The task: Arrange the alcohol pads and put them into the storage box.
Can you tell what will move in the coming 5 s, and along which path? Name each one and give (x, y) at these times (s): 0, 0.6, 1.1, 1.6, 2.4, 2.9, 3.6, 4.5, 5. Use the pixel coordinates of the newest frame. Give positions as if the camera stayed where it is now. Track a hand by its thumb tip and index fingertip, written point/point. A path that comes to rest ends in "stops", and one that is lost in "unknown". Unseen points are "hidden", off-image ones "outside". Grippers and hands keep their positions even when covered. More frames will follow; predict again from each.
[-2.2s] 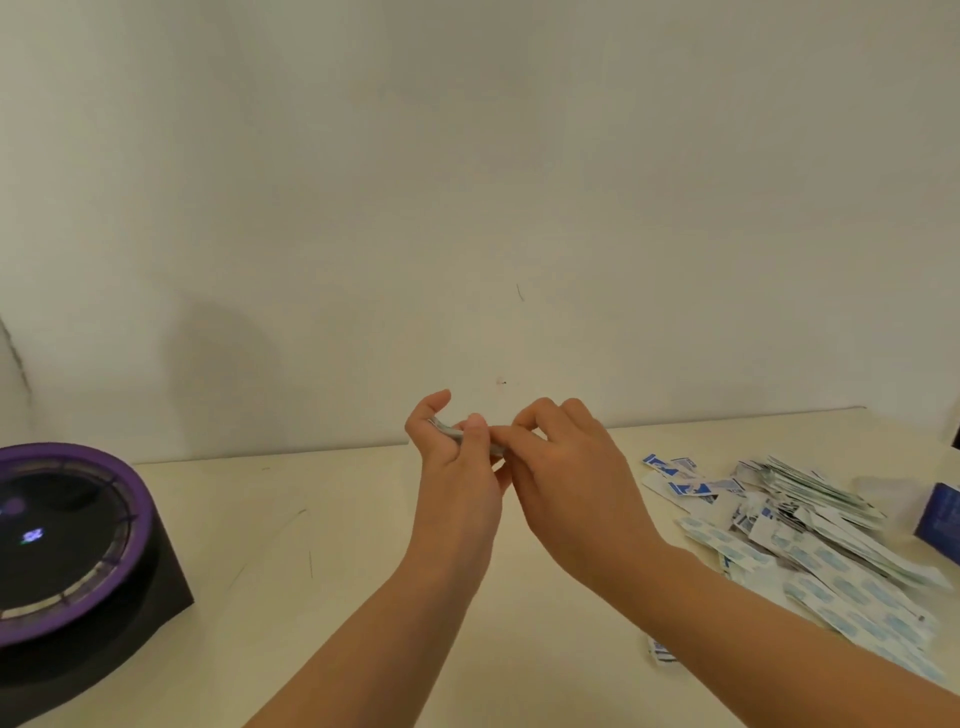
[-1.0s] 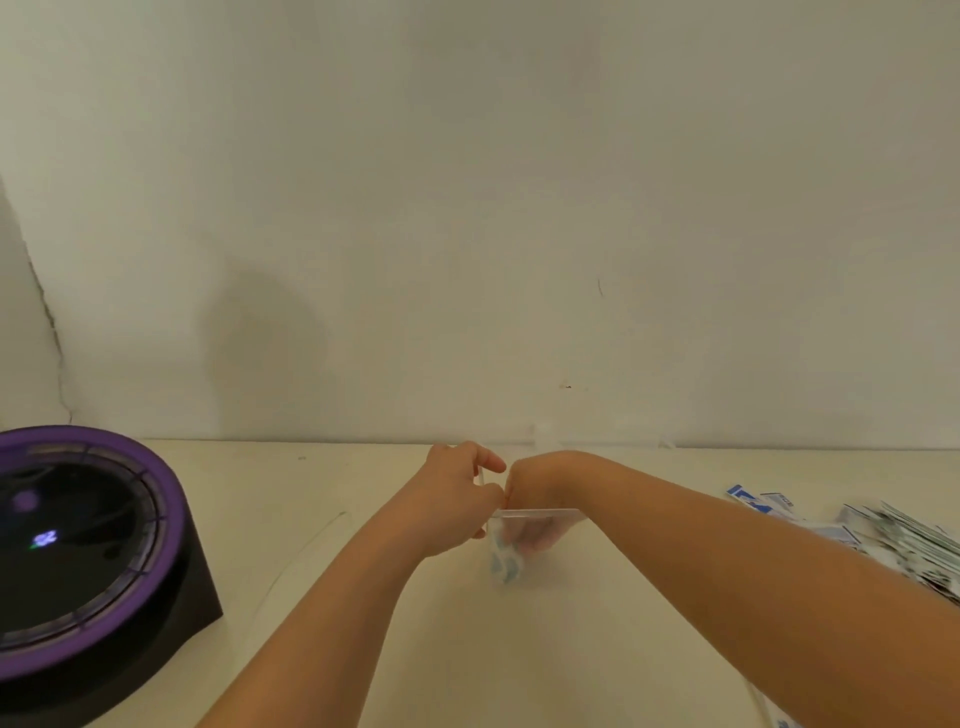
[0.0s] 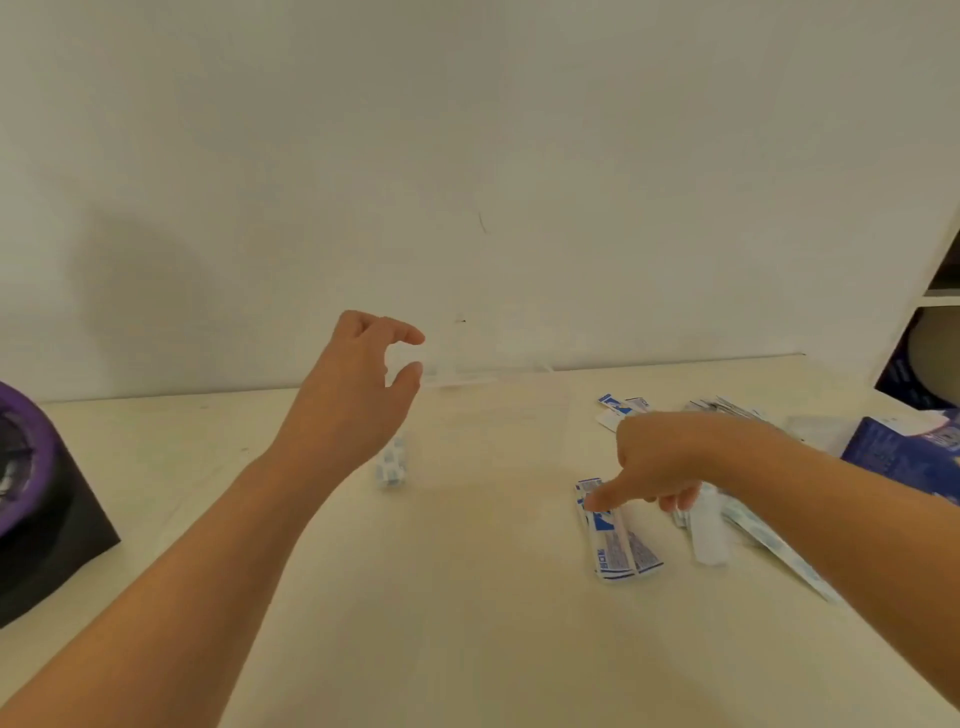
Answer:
stack of blue and white packets: (614, 533) (588, 528) (531, 512) (527, 520) (523, 520) (523, 520) (440, 333) (433, 454) (423, 456)
left hand: (416, 356)/(424, 331) (520, 511)/(528, 466) (502, 514)/(530, 466) (483, 515)/(528, 450) (490, 510)/(522, 457) (487, 520)/(526, 462) (397, 320)/(405, 264) (376, 390)/(388, 392) (376, 391)/(389, 393)
right hand: (585, 506)/(644, 492) (584, 549)/(590, 508) (555, 518)/(525, 490) (553, 511)/(523, 451) (544, 508)/(517, 490) (545, 516)/(510, 492) (451, 323)/(442, 330) (440, 445)/(446, 448) (423, 448)/(444, 445)

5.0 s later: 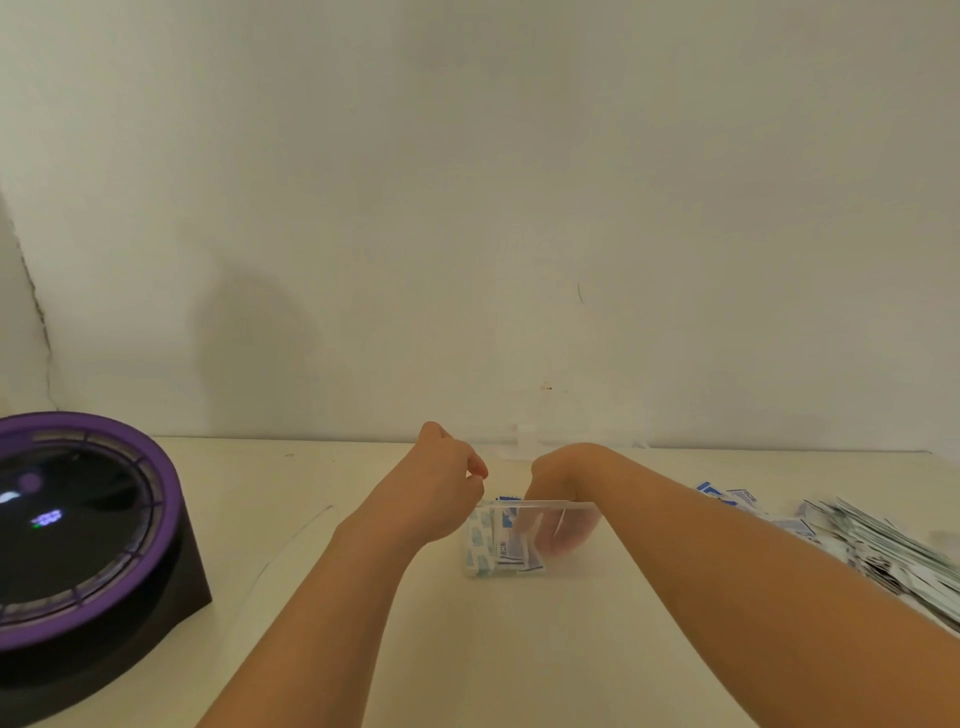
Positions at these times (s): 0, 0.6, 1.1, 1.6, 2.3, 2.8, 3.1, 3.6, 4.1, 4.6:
bunch of pale blue patterned packets: hidden hidden hidden hidden (915, 640) (939, 570) (737, 585) (631, 607) (609, 608) (624, 578)
left hand: (477, 465)/(486, 466) (477, 464)/(484, 465) (479, 462)/(485, 464) (544, 454)/(549, 444) (852, 671)/(871, 636) (850, 588)/(835, 542) (740, 557)/(774, 541) (639, 601)/(653, 582) (644, 599)/(637, 577) (642, 585)/(645, 604)
right hand: (515, 529)/(533, 524) (507, 535)/(528, 516) (520, 512)/(542, 511) (780, 521)/(781, 526) (951, 671)/(912, 593) (918, 574)/(897, 536) (743, 602)/(748, 573) (658, 590)/(660, 616) (695, 586)/(678, 592) (695, 535)/(644, 636)

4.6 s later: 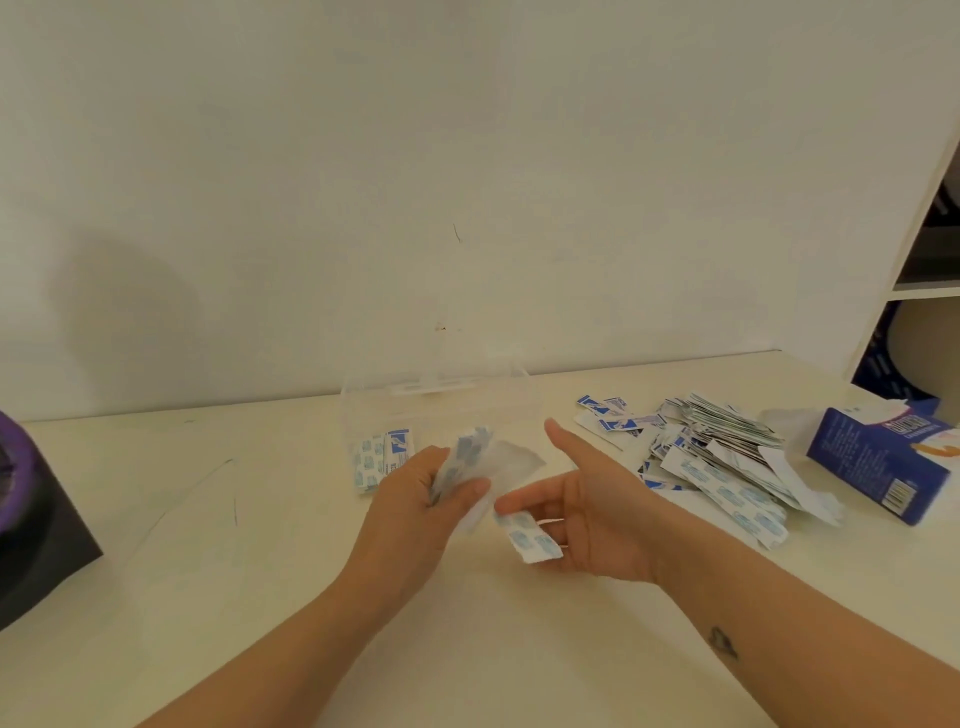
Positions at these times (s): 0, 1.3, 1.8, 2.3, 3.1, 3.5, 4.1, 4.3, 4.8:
bunch of pale blue patterned packets: (473, 470) (493, 489) (551, 483) (494, 496) (509, 494) (542, 487) (515, 495) (499, 493) (516, 487)
thin set of blue and white packets: hidden (478, 467) (434, 480) (449, 487) (461, 479) (460, 498) (440, 473) (457, 460) (465, 469)
left hand: (487, 473)/(485, 485) (487, 494)/(484, 501) (458, 476)/(480, 475) (476, 489)/(487, 477) (486, 494)/(493, 494) (472, 469)/(492, 484) (449, 454)/(479, 458) (466, 453)/(500, 450) (468, 461)/(480, 451)
right hand: (532, 427)/(493, 514) (499, 480)/(495, 477) (526, 480)/(520, 465) (476, 487)/(462, 473) (491, 502)/(489, 479) (516, 478)/(489, 458) (466, 517)/(442, 482) (456, 508)/(446, 490) (486, 465)/(455, 491)

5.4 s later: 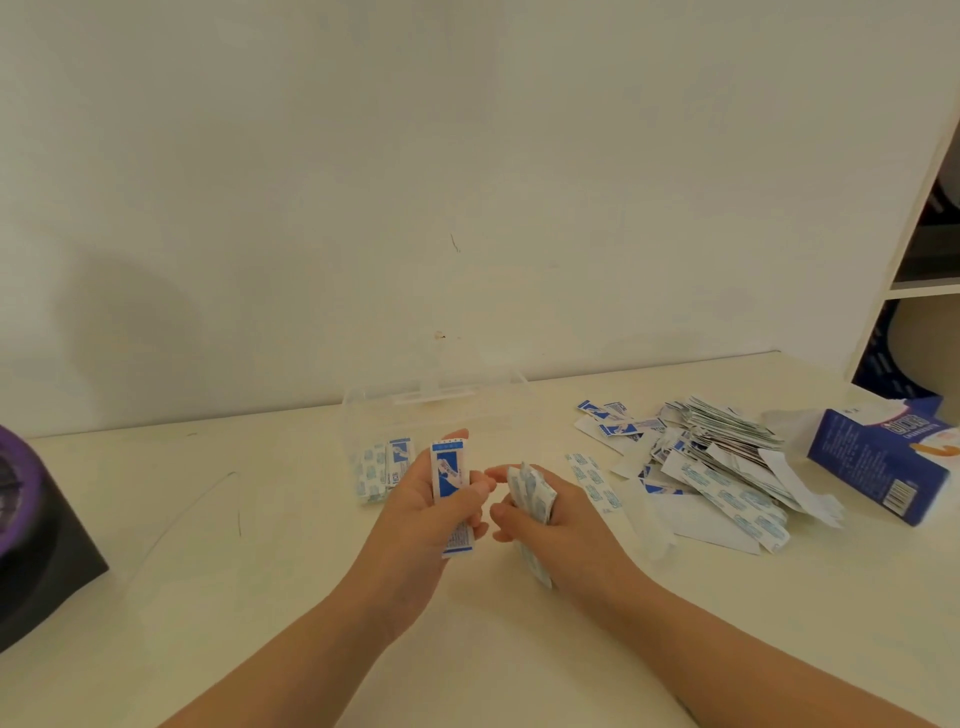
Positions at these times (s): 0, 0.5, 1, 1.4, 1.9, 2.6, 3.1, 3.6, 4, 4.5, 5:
bunch of pale blue patterned packets: (533, 513) (518, 498) (511, 492) (510, 493) (496, 465) (460, 347) (432, 372) (456, 457) (435, 464) (431, 468) (424, 467)
thin set of blue and white packets: (451, 495) (484, 487) (486, 487) (491, 490) (478, 458) (405, 307) (331, 309) (341, 330) (362, 344) (359, 352) (357, 369)
left hand: (487, 483)/(479, 432) (544, 513)/(519, 483) (527, 500)/(528, 464) (533, 497)/(534, 468) (526, 461)/(538, 457) (433, 308)/(456, 299) (357, 300)/(374, 287) (348, 323)/(379, 344) (366, 339)/(391, 363) (365, 345)/(388, 370) (363, 346)/(386, 334)
right hand: (490, 502)/(480, 478) (483, 521)/(468, 498) (498, 508)/(466, 482) (491, 512)/(458, 489) (485, 492)/(448, 483) (441, 334)/(459, 346) (427, 366)/(442, 374) (447, 450)/(466, 451) (423, 455)/(447, 445) (423, 453)/(448, 445) (375, 353)/(373, 358)

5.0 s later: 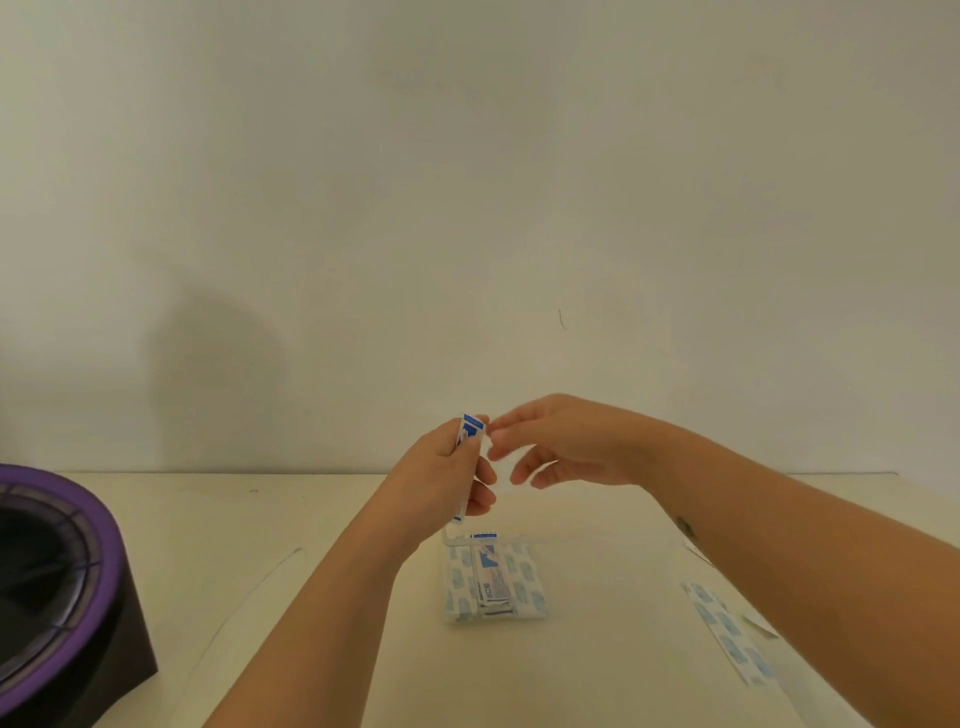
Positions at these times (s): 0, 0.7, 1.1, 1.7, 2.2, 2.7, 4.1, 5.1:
thin set of blue and white packets: (468, 458) (490, 558) (490, 567) stops
thick bundle of mixed packets: hidden hidden hidden (932, 689) (932, 689) (871, 666) (735, 614) (618, 663)
left hand: (476, 431)/(499, 419) (467, 441)/(475, 407) (466, 442)/(476, 412) (557, 461)/(580, 438) (872, 726)/(860, 643) (845, 715)/(831, 651) (745, 610)/(716, 582) (674, 702)/(543, 560)
right hand: (490, 441)/(481, 444) (490, 528)/(489, 522) (489, 530)/(500, 513) (821, 634)/(826, 608) (927, 689)/(905, 563) (848, 693)/(850, 614) (696, 587)/(687, 542) (584, 712)/(581, 631)

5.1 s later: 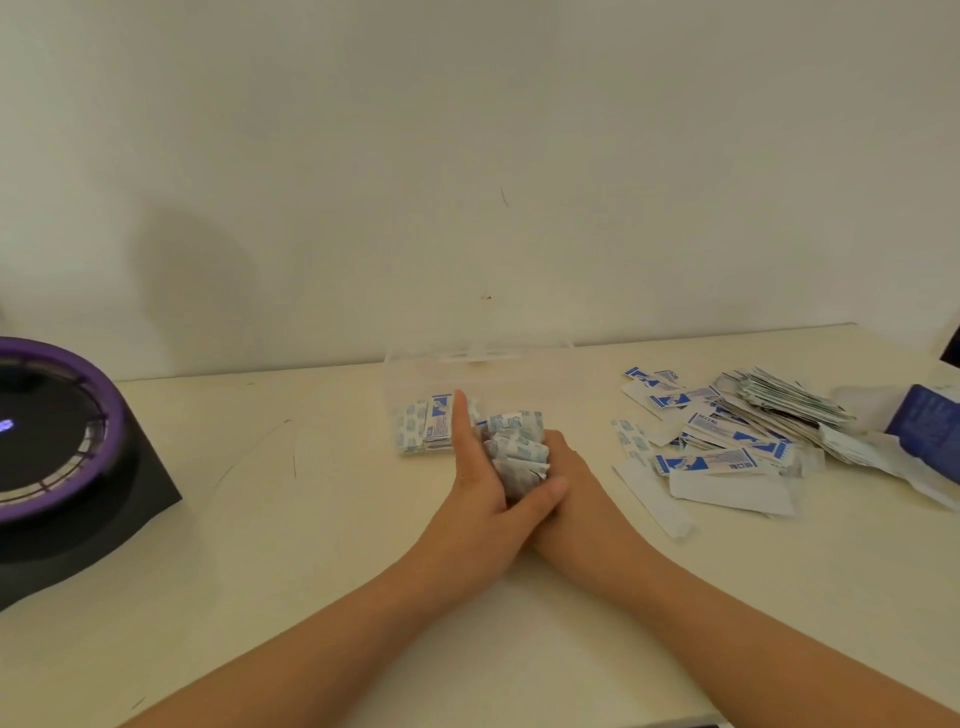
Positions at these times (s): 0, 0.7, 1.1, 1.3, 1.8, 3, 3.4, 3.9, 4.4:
thick bundle of mixed packets: (514, 455) (459, 495) (450, 498) (432, 487) (412, 486) (436, 497) (452, 505) (435, 502) (398, 456)
single pale blue patterned packet: hidden (477, 460) (495, 474) (522, 442) (501, 509) (500, 514) (498, 547) stops
single blue and white packet: hidden hidden hidden hidden (441, 474) (553, 464) (575, 515) stops
single pale blue patterned packet: hidden hidden hidden hidden hidden hidden (489, 467) (507, 447) (498, 500)
left hand: (558, 478)/(455, 387) (482, 450)/(496, 436) (492, 479)/(504, 448) (466, 470)/(479, 440) (447, 470)/(453, 450) (483, 474)/(477, 466) (519, 492)/(498, 444) (483, 485)/(490, 472) (450, 448)/(440, 400)
right hand: (496, 495)/(498, 444) (497, 467)/(486, 428) (480, 478)/(486, 457) (528, 430)/(531, 422) (523, 478)/(492, 472) (487, 537)/(484, 527) (485, 448)/(482, 471) (500, 439)/(504, 444) (479, 466)/(492, 455)

